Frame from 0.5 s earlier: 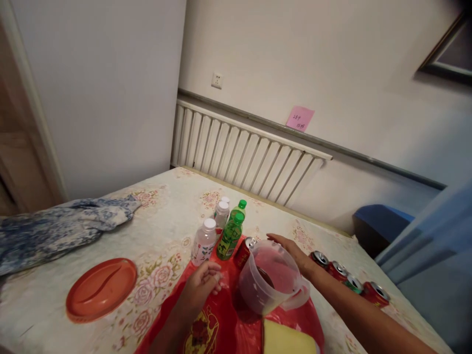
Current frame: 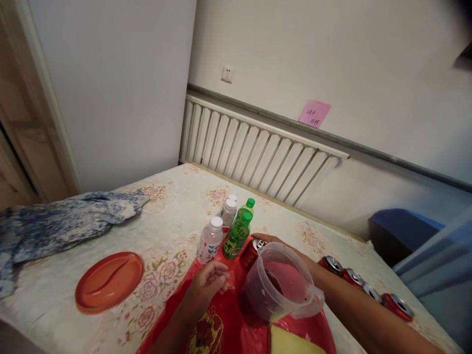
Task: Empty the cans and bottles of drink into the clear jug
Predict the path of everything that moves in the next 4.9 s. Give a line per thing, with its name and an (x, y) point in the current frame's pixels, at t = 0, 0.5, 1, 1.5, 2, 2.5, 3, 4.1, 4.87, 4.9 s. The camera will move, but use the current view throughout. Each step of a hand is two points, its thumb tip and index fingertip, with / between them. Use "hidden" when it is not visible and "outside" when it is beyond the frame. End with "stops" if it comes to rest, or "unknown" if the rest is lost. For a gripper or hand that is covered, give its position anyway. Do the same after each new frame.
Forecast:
red drink can: (253, 253) (286, 223) (250, 282) (232, 298) (228, 289) (229, 279) stops
clear plastic jug: (277, 284) (277, 284) (277, 284) (277, 284) (277, 284) (277, 284) (275, 286) (277, 315) (273, 330) (273, 330)
right hand: (260, 253)/(252, 243) (291, 226)/(290, 210) (268, 317)/(248, 254) (230, 340)/(210, 281) (224, 331)/(217, 284) (320, 282)/(317, 265) (325, 285)/(315, 312) (329, 275)/(345, 310) (309, 278)/(337, 308) (309, 278)/(336, 308)

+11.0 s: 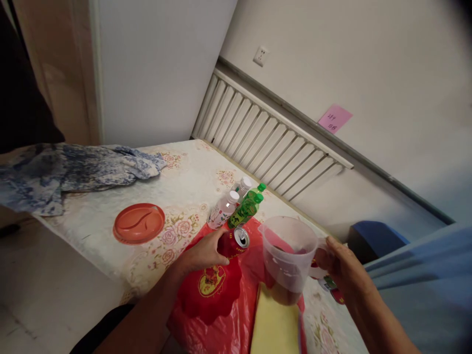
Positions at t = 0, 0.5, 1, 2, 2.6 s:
red drink can: (234, 243) (234, 244) (236, 247) (265, 288) (322, 342)
clear plastic jug: (288, 259) (278, 242) (275, 247) (276, 241) (276, 241)
right hand: (326, 237)/(328, 262) (311, 245)/(313, 256) (311, 257)/(304, 261) (258, 306)/(269, 273) outside/(328, 324)

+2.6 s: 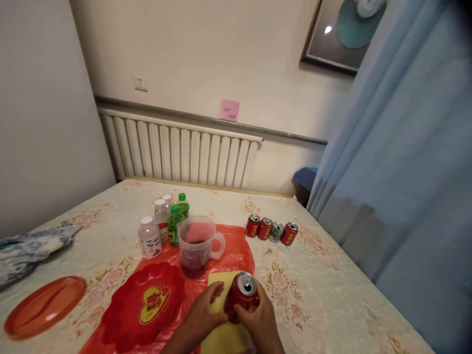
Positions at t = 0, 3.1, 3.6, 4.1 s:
red drink can: (242, 295) (303, 239) stops
right hand: (240, 306)/(247, 278) (298, 245)/(305, 242) (299, 246)/(305, 242) (304, 253)/(310, 249)

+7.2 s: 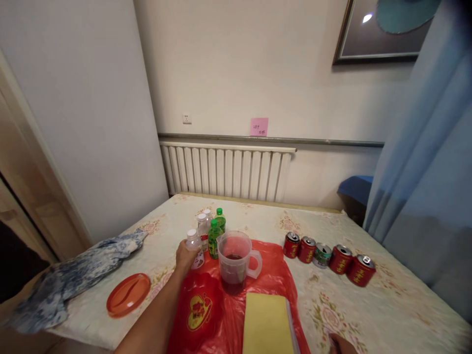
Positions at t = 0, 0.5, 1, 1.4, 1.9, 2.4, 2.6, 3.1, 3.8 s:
clear bottle with white leaf-print label: (195, 250) (189, 253) (215, 290) (247, 335) (264, 349) (265, 351) (267, 352) outside (225, 346)
white bottle cap: (192, 233) (181, 234) (209, 268) (243, 309) (270, 326) (282, 328) (287, 332) (292, 316) (275, 331)

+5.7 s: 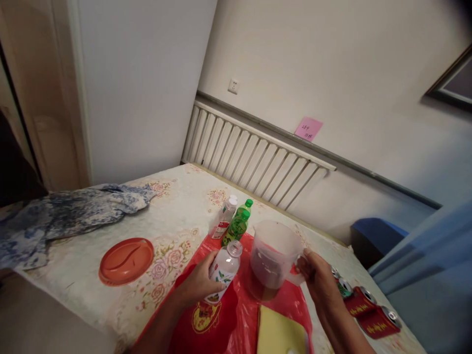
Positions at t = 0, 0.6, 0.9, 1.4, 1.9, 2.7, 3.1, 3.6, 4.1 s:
clear plastic jug: (272, 259) (284, 271) stops
left hand: (222, 285)/(226, 255) (222, 291)/(229, 258) (222, 293)/(230, 261) stops
right hand: (305, 249)/(311, 268) (309, 240)/(322, 260) (302, 238)/(319, 255) (295, 237)/(314, 251) (294, 235)/(309, 249) stops

